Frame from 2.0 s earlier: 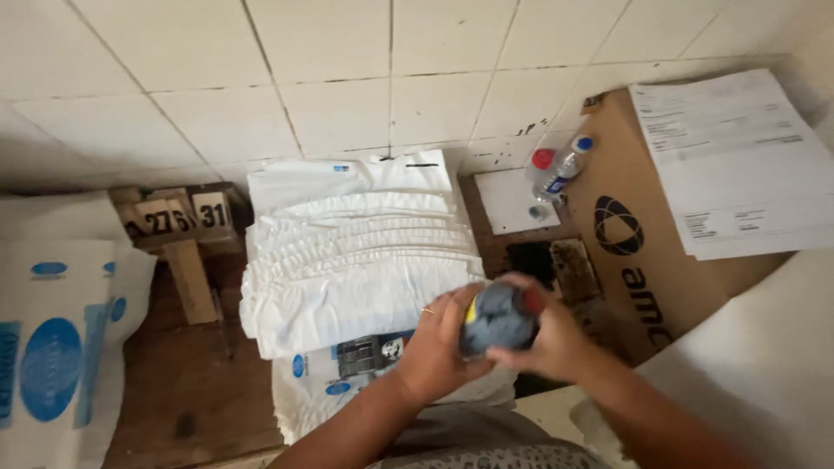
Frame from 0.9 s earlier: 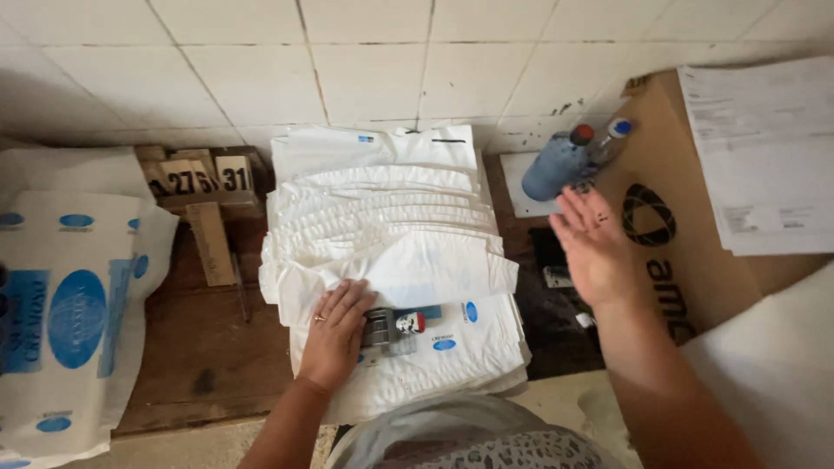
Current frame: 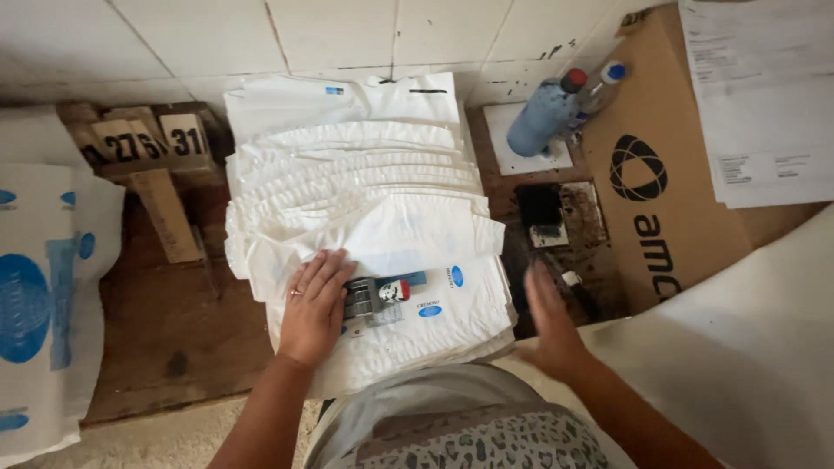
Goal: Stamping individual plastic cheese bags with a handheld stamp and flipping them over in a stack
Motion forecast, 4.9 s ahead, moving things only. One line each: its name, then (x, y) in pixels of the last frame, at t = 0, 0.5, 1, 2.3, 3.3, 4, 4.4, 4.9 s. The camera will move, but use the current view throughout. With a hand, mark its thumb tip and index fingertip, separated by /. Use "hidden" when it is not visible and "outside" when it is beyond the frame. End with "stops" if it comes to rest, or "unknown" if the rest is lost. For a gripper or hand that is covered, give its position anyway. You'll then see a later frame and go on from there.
metal date stamp with red knob: (375, 294) (375, 294) (370, 298) (560, 208) (567, 202) (443, 288) (416, 288) (438, 268)
left hand: (346, 291)/(355, 267) (342, 293)/(353, 269) (345, 293)/(352, 268) (362, 297)/(355, 263) (361, 299)/(353, 262) (397, 315)/(394, 302) (394, 316)/(389, 298) (384, 324)/(387, 305)
right hand: (501, 356)/(529, 274) (539, 381)/(554, 317) (399, 317)/(385, 285) (561, 209)/(577, 182) (572, 202)/(592, 179) (445, 297)/(454, 262) (416, 298)/(420, 267) (444, 273)/(458, 243)

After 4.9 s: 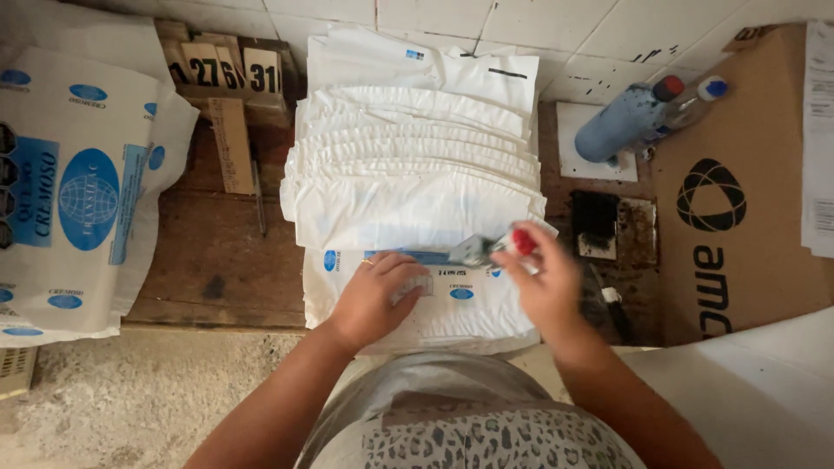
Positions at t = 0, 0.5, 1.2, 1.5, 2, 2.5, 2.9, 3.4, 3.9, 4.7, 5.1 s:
metal date stamp with red knob: (490, 248) (502, 239) (555, 261) (559, 296) (471, 285) (512, 266) (518, 267) (542, 293) (562, 306) (506, 276) (528, 284)
white plastic cheese bag with blue print: (427, 289) (427, 289) (427, 289) (432, 282) (431, 258) (434, 261) (433, 270) hidden hidden hidden hidden
left hand: (421, 292)/(429, 275) outside/(464, 468) (409, 321)/(430, 279) (423, 296)/(422, 289) (430, 269)/(427, 261) (421, 283)/(432, 262) (412, 316)/(432, 301) (415, 321)/(426, 300) (434, 304)/(431, 295) (431, 280)/(431, 274) (434, 302)/(434, 290)
right hand: (492, 255)/(514, 228) (532, 222)/(537, 211) (594, 252)/(587, 239) (598, 291)/(596, 272) (467, 299)/(481, 271) (522, 265)/(539, 239) (536, 261)/(550, 239) (563, 293)/(578, 268) (579, 311)/(599, 284) (514, 288)/(534, 261) (557, 264)/(534, 247)

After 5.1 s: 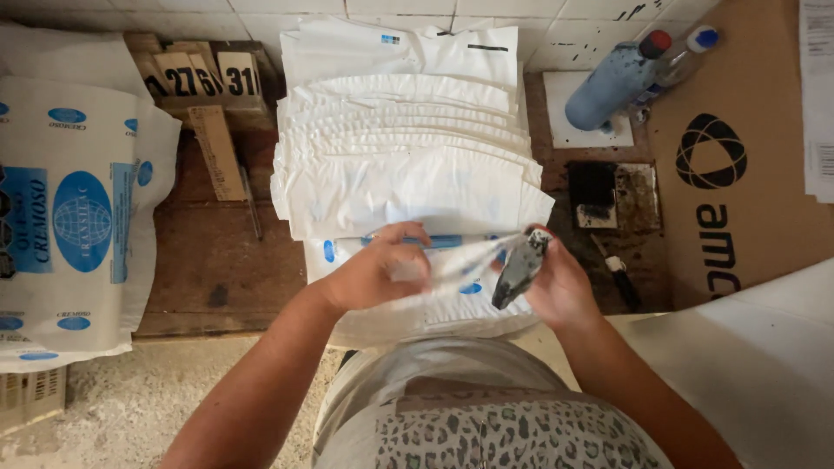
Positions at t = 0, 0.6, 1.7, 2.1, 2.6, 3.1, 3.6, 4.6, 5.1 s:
metal date stamp with red knob: (523, 264) (529, 256) (561, 278) (566, 286) (504, 309) (496, 255) (521, 314) (568, 289) (485, 266)
left hand: (427, 292)/(426, 280) (417, 296)/(453, 293) (432, 296)/(426, 289) (422, 293)/(419, 284) (416, 274)/(415, 270) (406, 320)/(430, 298) (418, 281)/(417, 274) (425, 291)/(422, 285) (419, 329)/(439, 320)
right hand: (550, 241)/(526, 227) (563, 230)/(534, 214) (582, 273)/(591, 246) (600, 282)/(605, 254) (510, 325)/(519, 288) (494, 265)/(508, 235) (528, 324)/(537, 285) (583, 296)/(601, 261) (482, 275)/(488, 247)

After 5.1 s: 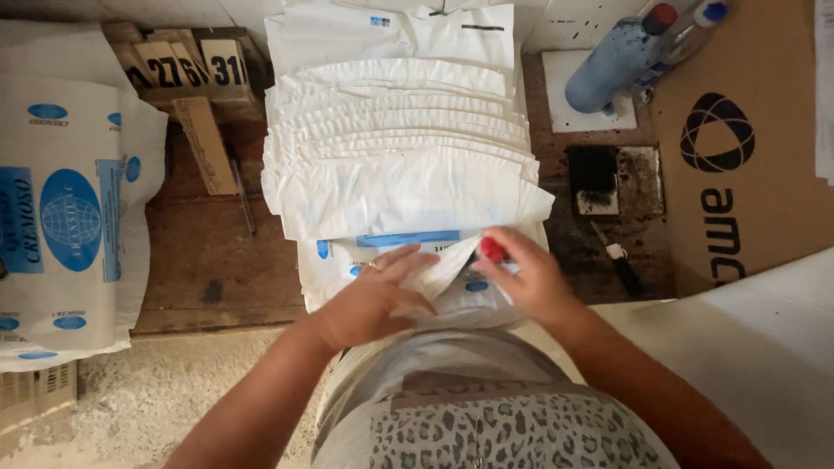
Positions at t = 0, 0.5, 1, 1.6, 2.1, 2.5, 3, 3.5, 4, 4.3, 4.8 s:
metal date stamp with red knob: (482, 255) (575, 224) (663, 177) (614, 170) (523, 295) (495, 225) (485, 230) (468, 234) (531, 258) (471, 250) (556, 236)
left hand: (415, 321)/(436, 312) (420, 298)/(417, 299) (420, 292)/(419, 288) (421, 293)/(419, 289) (417, 262)/(412, 254) (441, 258)/(445, 246) (411, 305)/(427, 262) (413, 302)/(425, 274) (422, 261)/(419, 251) (421, 279)/(430, 269) (427, 279)/(427, 271)
right hand: (479, 264)/(485, 236) (604, 225)/(615, 199) (675, 181)/(702, 156) (616, 172)/(639, 147) (533, 299)/(535, 261) (516, 193)/(496, 177) (488, 236)/(498, 198) (472, 239)/(479, 211) (539, 267)/(555, 227) (464, 257)/(472, 228) (574, 241)/(593, 207)

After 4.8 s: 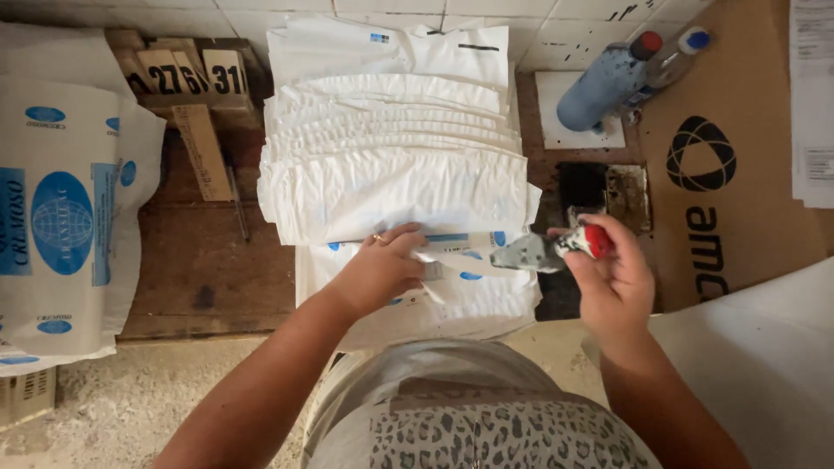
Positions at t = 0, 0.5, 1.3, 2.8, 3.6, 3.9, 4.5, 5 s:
metal date stamp with red knob: (547, 249) (513, 288) (544, 242) (573, 268) (494, 280) (471, 247) (492, 219) (639, 164)
left hand: (420, 288)/(420, 280) (419, 256)/(419, 253) (417, 277)/(420, 269) (427, 298)/(421, 289) (425, 251)/(429, 247) (426, 244)/(428, 243) (458, 292)/(464, 284) (415, 288)/(414, 280)
right hand: (565, 254)/(584, 221) (523, 297)/(540, 263) (552, 247)/(573, 215) (605, 277)/(620, 248) (495, 298)/(505, 264) (470, 255)/(476, 226) (522, 195)/(512, 180) (648, 166)/(681, 138)

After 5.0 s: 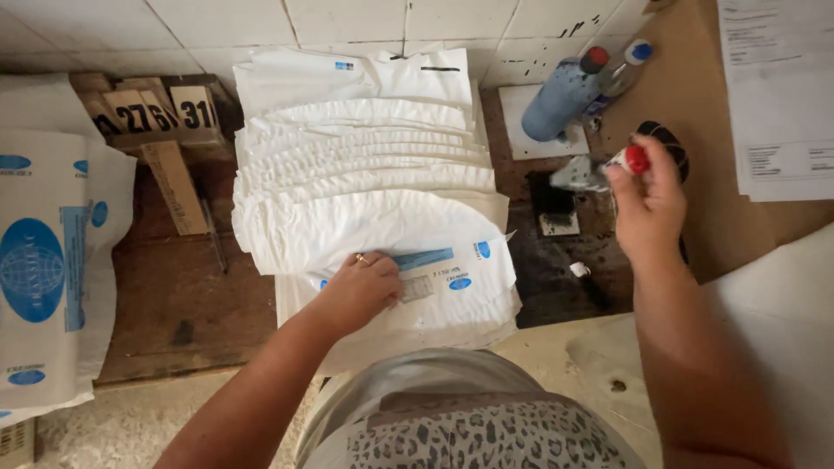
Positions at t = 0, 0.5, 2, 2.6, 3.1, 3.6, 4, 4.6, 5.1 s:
metal date stamp with red knob: (597, 169) (570, 192) (468, 226) (470, 219) (518, 256) (487, 289) (447, 253) (489, 278) (440, 249)
left hand: (396, 304)/(394, 296) (399, 308)/(399, 301) (375, 442)/(490, 390) (399, 319)/(406, 273) (393, 292)/(390, 291) (379, 257)/(380, 256) (394, 309)/(413, 284) (390, 263)/(388, 261) (382, 217)/(379, 218)
right hand: (606, 171)/(632, 142) (574, 192)/(592, 167) (495, 203)/(491, 187) (501, 199)/(496, 181) (532, 253)/(539, 215) (496, 295)/(502, 258) (443, 263)/(446, 235) (498, 288)/(508, 253) (435, 258)/(445, 230)

